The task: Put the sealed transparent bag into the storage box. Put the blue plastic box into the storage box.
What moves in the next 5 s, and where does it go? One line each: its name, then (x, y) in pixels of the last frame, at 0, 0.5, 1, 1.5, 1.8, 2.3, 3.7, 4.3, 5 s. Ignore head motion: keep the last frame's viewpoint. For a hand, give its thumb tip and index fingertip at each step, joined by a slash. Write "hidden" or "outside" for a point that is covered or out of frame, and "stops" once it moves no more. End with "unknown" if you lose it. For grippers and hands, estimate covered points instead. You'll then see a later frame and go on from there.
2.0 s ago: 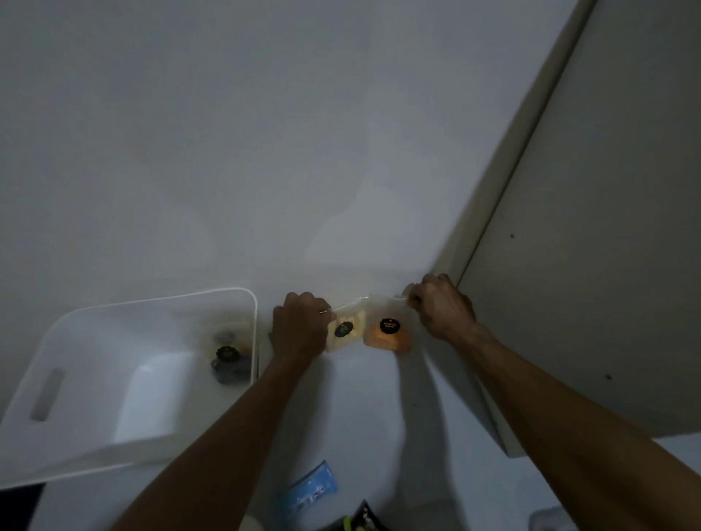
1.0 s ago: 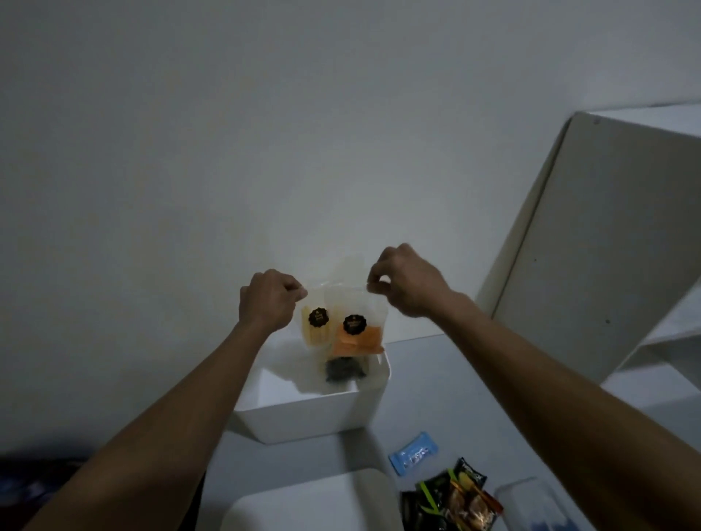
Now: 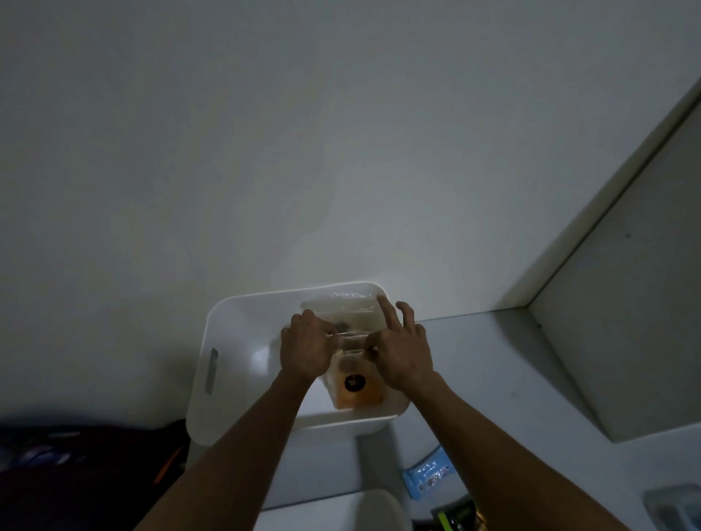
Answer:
plastic box with light blue packets: (677, 511) (677, 511) outside outside outside outside outside outside (267, 496)
left hand: (339, 334)/(338, 330) (334, 335)/(324, 321) (484, 454)/(469, 427) outside outside outside outside outside outside/(138, 520)
right hand: (356, 354)/(363, 342) (398, 347)/(400, 331) (638, 492)/(631, 469) outside outside outside outside outside outside/(338, 467)

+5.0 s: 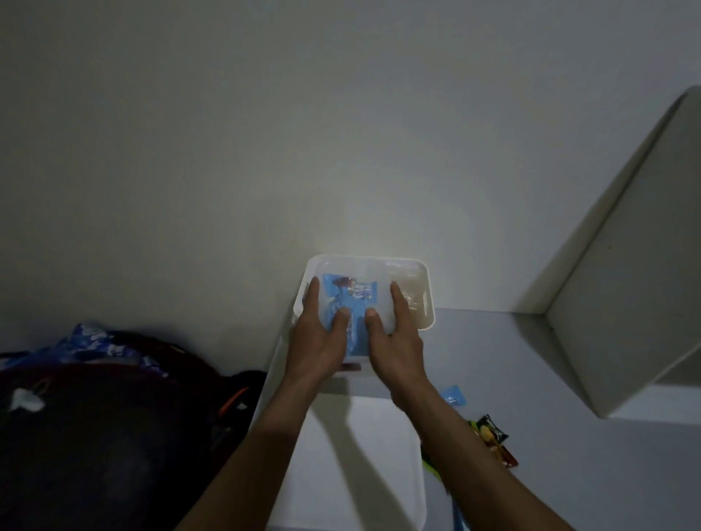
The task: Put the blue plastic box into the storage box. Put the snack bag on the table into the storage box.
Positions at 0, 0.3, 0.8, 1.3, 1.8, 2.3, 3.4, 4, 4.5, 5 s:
plastic box with light blue packets: (353, 310) (346, 266) (342, 293) (339, 305) stops
clear plastic box with dark blue snack bars: (350, 365) (344, 313) (340, 332) (336, 345) (337, 345) hidden hidden hidden hidden hidden
handful of black-green packets and dark blue bar: (457, 488) (457, 488) (457, 488) (457, 488) (457, 488) (457, 488) (452, 466) (451, 474) (458, 474) (475, 453)
handful of brown and black snack packets: (503, 455) hidden hidden hidden hidden hidden (498, 464) (524, 478) (525, 478) (544, 449)
left hand: (341, 305)/(314, 274) (337, 255)/(317, 235) (338, 282)/(322, 270) (336, 300)/(322, 281) (337, 304)/(328, 285) (343, 285)/(332, 266) (478, 475)/(458, 450) (476, 478)/(462, 460) (482, 469)/(471, 462) (493, 442)/(482, 433)
right hand: (371, 307)/(395, 279) (363, 259)/(382, 244) (355, 285)/(363, 275) (348, 303)/(364, 290) (344, 307)/(359, 292) (357, 290)/(371, 277) (493, 478)/(492, 453) (514, 477)/(521, 467) (518, 473)/(521, 465) (535, 446)/(538, 433)

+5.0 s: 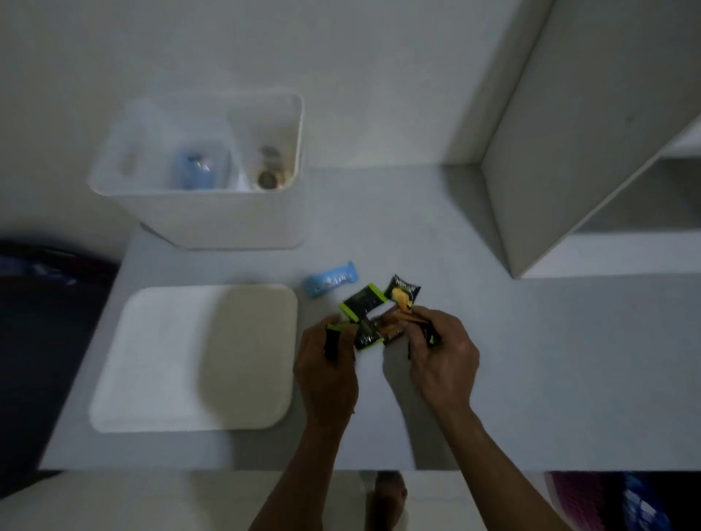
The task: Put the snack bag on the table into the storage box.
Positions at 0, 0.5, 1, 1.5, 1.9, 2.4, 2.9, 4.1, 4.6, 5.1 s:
handful of black-green packets and dark blue bar: (333, 340) (126, 131) (188, 111) hidden hidden hidden hidden hidden hidden hidden
handful of brown and black snack packets: (422, 326) (256, 118) (254, 129) (256, 180) hidden hidden hidden hidden hidden hidden
handful of light blue bar and dark packets: (331, 280) (331, 280) (331, 280) (331, 280) (331, 280) (334, 285) (342, 279) (355, 298) (231, 166) (186, 116)
handful of black and green snack packets: (381, 300) (381, 300) (381, 300) (381, 300) (381, 300) (393, 303) (412, 288) (407, 289) (350, 162) (260, 130)
left hand: (349, 327)/(341, 318) (168, 118)/(167, 118) (203, 95)/(218, 116) (185, 93)/(213, 114) (317, 262)/(313, 246) (359, 313)/(343, 289) (384, 301)/(362, 268) (376, 293)/(365, 289) (240, 132)/(236, 135) (182, 74)/(192, 99)
right hand: (409, 325)/(415, 309) (239, 109)/(248, 95) (233, 116)/(251, 107) (256, 112)/(281, 101) (386, 256)/(406, 237) (368, 305)/(368, 292) (393, 298)/(400, 274) (404, 286)/(411, 277) (332, 141)/(346, 134) (224, 101)/(242, 110)

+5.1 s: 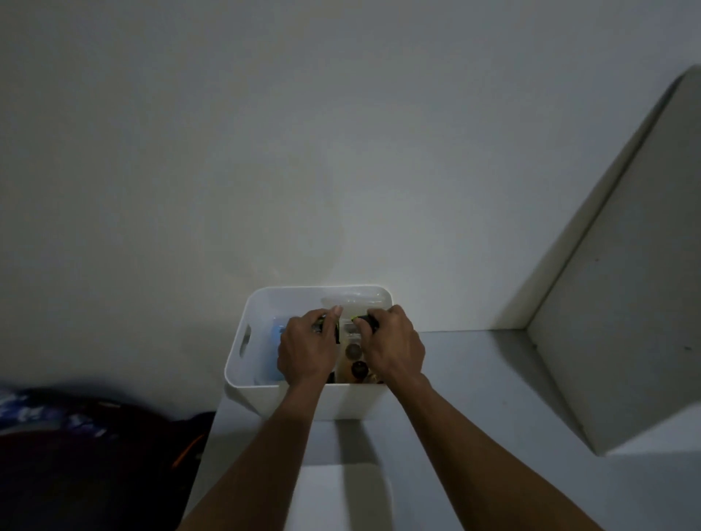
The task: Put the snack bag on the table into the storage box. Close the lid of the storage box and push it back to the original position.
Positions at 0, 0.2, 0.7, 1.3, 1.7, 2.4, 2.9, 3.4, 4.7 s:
handful of light blue bar and dark packets: (326, 326) (331, 332) (329, 372) hidden hidden hidden hidden hidden hidden
handful of black and green snack packets: (367, 323) (361, 334) (363, 362) (363, 362) (363, 362) (363, 362) (363, 362) hidden hidden
white storage box lid: (323, 501) (323, 501) (323, 501) (323, 501) (323, 501) (314, 530) (311, 498) (331, 402) (332, 348)
left hand: (337, 303)/(330, 311) (335, 307)/(336, 317) (305, 300)/(320, 324) (281, 499)/(274, 474) outside outside outside (245, 473)/(205, 418) (289, 342)/(253, 324)
right hand: (361, 317)/(367, 318) (356, 319)/(361, 331) (380, 311)/(379, 320) (403, 471)/(415, 438) outside outside outside (365, 482)/(420, 432) (375, 330)/(394, 322)

